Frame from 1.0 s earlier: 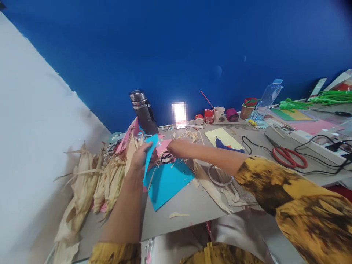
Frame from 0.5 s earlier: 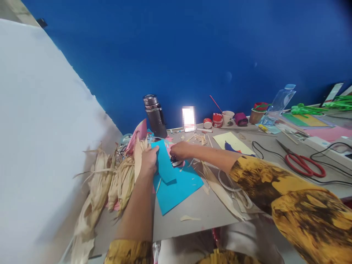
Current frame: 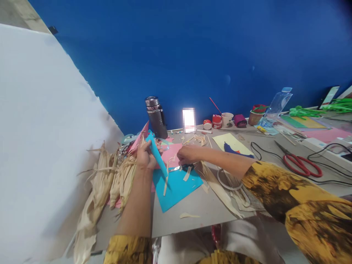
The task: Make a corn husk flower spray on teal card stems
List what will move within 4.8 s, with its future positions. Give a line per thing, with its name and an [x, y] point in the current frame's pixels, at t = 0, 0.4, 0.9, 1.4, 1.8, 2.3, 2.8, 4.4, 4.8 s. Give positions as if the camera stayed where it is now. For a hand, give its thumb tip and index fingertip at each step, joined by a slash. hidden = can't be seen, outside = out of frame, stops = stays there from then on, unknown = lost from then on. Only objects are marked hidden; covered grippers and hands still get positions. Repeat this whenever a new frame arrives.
teal card piece: [157, 153] [160, 153] [156, 151] [155, 150] [154, 150] [158, 149] [161, 149] [164, 146] [179, 145]
small black-handled scissors: [183, 167] [182, 166] [197, 163] [185, 171] [184, 172] [182, 170] [180, 168] [180, 155] [186, 157]
left hand: [152, 139]/[153, 143] [152, 140]/[151, 142] [140, 141]/[145, 143] unknown
right hand: [182, 164]/[183, 162] [188, 166]/[186, 163] [200, 174]/[201, 170] [184, 180]/[195, 176] [184, 181]/[191, 182] [181, 177]/[188, 179] [178, 174]/[185, 178] [172, 158]/[181, 160] [179, 161]/[188, 166]

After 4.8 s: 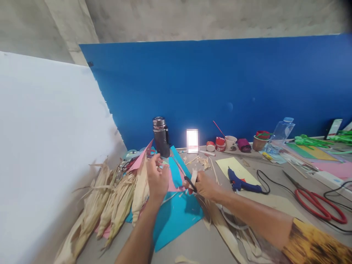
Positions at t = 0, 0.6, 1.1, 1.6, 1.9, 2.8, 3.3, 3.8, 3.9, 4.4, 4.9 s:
narrow teal card strip: [181, 161] [179, 164] [168, 160] [182, 164] [185, 169] [195, 180] [199, 186] [196, 200] [197, 201] [197, 196] [192, 196]
small black-handled scissors: [189, 181] [192, 181] [182, 204] [187, 210] stops
small corn husk flower sprig: hidden hidden hidden hidden [206, 166] [201, 165] [198, 159] [190, 160] stops
left hand: [168, 165]/[164, 156] [184, 169]/[184, 170] [171, 163]/[167, 166] [187, 166]/[184, 166] [189, 169]/[183, 170] [196, 176]/[194, 171] [199, 175]/[199, 174] [197, 173]/[193, 173] [196, 172]/[192, 172] [197, 172]/[193, 174] [195, 171]/[189, 172]
right hand: [181, 186]/[190, 192] [191, 183]/[187, 194] [185, 212]/[186, 200] [199, 191]/[196, 195] [212, 179]/[211, 181] [201, 167]/[203, 169] [203, 167]/[205, 170] [196, 176]/[199, 178] [196, 177]/[199, 178] [197, 175]/[199, 181] [196, 180]/[198, 181]

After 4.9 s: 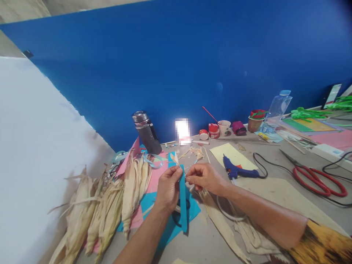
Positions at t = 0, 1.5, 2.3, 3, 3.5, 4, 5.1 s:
narrow teal card strip: [183, 197] [181, 201] [182, 200] [182, 197] [181, 197] [183, 201] [178, 212]
small corn husk flower sprig: [176, 159] [179, 164] [179, 162] [180, 160] [180, 160] [181, 160] [184, 164]
left hand: [183, 170]/[179, 170] [187, 174]/[185, 175] [186, 172]/[184, 175] [186, 171]/[182, 172] [187, 173]/[183, 170] [187, 173]/[182, 172] [189, 175]/[187, 177]
right hand: [185, 180]/[189, 180] [190, 177]/[191, 179] [187, 179]/[189, 180] [185, 179]/[188, 177] [188, 179]/[187, 181] [187, 180]/[188, 183] [190, 173]/[191, 176]

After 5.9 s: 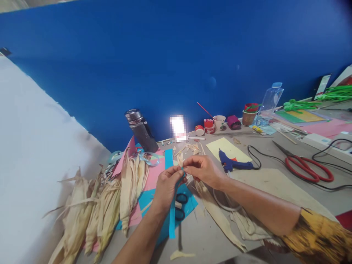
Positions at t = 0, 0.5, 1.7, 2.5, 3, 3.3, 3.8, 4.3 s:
narrow teal card strip: [173, 207] [171, 208] [175, 212] [178, 207] [176, 206] [173, 200] [172, 193] [170, 196]
small corn husk flower sprig: [180, 160] [183, 161] [182, 162] [184, 160] [186, 160] [188, 159] hidden hidden
right hand: [185, 170]/[184, 169] [185, 171]/[185, 170] [184, 171]/[186, 170] [185, 169]/[187, 168] [186, 166]/[189, 167] [188, 164]/[192, 167] [218, 155]/[216, 156] [240, 167]/[234, 162]

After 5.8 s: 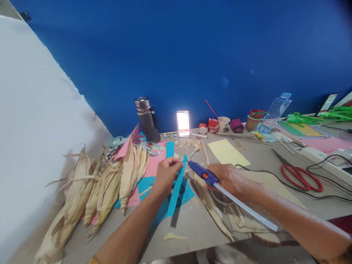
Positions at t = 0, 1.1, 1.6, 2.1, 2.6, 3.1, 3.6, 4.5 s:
narrow teal card strip: [178, 186] [177, 187] [177, 184] [173, 177] [171, 177] [173, 183] [178, 184] [178, 185]
blue hot glue gun: [203, 173] [207, 174] [226, 156] [225, 163] [231, 162] stops
small corn husk flower sprig: hidden hidden hidden hidden [180, 160] [177, 148] [178, 147] [176, 151]
left hand: [184, 164]/[181, 166] [185, 164]/[182, 166] [186, 163]/[181, 164] [176, 155]/[172, 157] [174, 156]/[171, 157] [181, 159]/[178, 157] [182, 161]/[180, 158] [183, 160]/[179, 164]
right hand: [205, 182]/[211, 180] [209, 183]/[214, 181] [226, 163]/[231, 160] [217, 161]/[215, 162] [187, 169]/[191, 174] [183, 164]/[186, 167] [184, 161]/[186, 159] [183, 166]/[183, 164]

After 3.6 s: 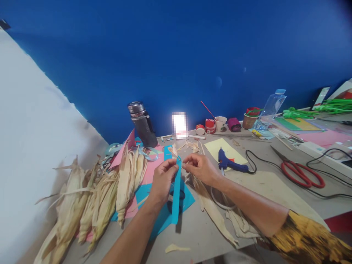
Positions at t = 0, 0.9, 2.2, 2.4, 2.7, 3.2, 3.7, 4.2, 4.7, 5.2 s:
narrow teal card strip: [177, 191] [177, 192] [178, 195] [174, 203] [183, 193] [174, 190] [173, 187] [176, 190] [174, 194] [174, 196]
small corn husk flower sprig: [175, 152] [173, 156] [175, 158] [176, 159] [180, 153] [174, 155] [174, 156] [175, 155] [178, 158] [183, 159]
long flat corn husk: [213, 210] [213, 210] [213, 210] [220, 225] [222, 229] stops
left hand: [180, 166]/[178, 163] [181, 166]/[177, 169] [184, 168]/[179, 166] [186, 172]/[180, 168] [186, 170]/[183, 160] [180, 163]/[179, 167] [181, 166]/[180, 170] [182, 166]/[181, 164] [186, 168]/[186, 171] [189, 171]/[186, 174]
right hand: [182, 166]/[184, 164] [181, 171]/[182, 169] [183, 165]/[184, 171] [184, 169]/[185, 173] [186, 162]/[188, 167] [183, 168]/[183, 174] [181, 169]/[183, 174] [185, 167]/[186, 170] [183, 167]/[181, 164] [186, 166]/[188, 167]

